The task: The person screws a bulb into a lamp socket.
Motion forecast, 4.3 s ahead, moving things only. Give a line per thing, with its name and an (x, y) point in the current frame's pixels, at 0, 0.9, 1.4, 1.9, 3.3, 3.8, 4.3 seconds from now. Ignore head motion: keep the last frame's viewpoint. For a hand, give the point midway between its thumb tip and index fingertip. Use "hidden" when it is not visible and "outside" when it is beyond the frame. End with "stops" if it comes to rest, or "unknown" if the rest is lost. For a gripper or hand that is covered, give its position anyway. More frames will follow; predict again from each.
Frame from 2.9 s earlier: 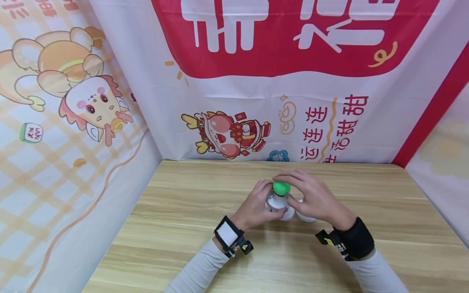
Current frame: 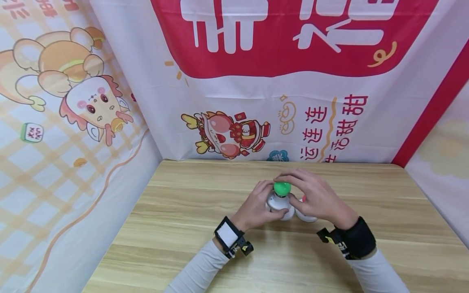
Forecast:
green light bulb: (282, 189) (283, 189) (282, 189) (282, 188) (279, 184) (276, 182) (267, 183)
white lamp socket: (278, 203) (278, 203) (278, 204) (278, 204) (273, 199) (271, 198) (263, 198)
left hand: (281, 197) (282, 198) (281, 197) (282, 198) (280, 195) (276, 193) (264, 193)
right hand: (278, 187) (276, 189) (276, 190) (276, 189) (271, 187) (269, 185) (262, 185)

